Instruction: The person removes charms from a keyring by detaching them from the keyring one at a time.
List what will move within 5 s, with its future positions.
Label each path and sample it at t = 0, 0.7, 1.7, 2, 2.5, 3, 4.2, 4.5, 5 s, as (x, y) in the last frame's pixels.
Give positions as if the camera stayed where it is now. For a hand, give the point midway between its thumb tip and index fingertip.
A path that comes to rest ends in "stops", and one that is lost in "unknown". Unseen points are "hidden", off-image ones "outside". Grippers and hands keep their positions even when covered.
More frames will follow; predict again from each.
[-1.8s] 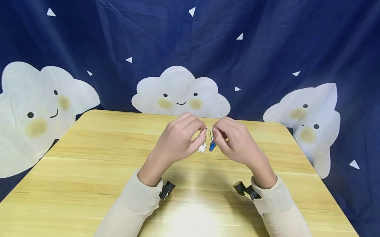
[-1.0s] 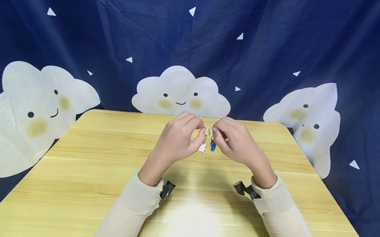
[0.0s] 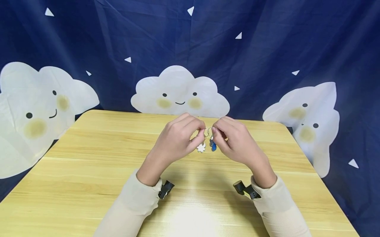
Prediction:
blue charm on a keyring: (213, 145) (214, 144) (213, 143) (213, 143) (216, 140) (211, 141) (193, 159) (194, 156) (193, 151)
small metal key on a ring: (207, 136) (207, 137) (205, 136) (205, 135) (201, 133) (193, 134) (183, 161) (181, 155) (180, 146)
left hand: (200, 130) (203, 131) (200, 130) (200, 130) (195, 128) (188, 127) (179, 154) (178, 150) (174, 144)

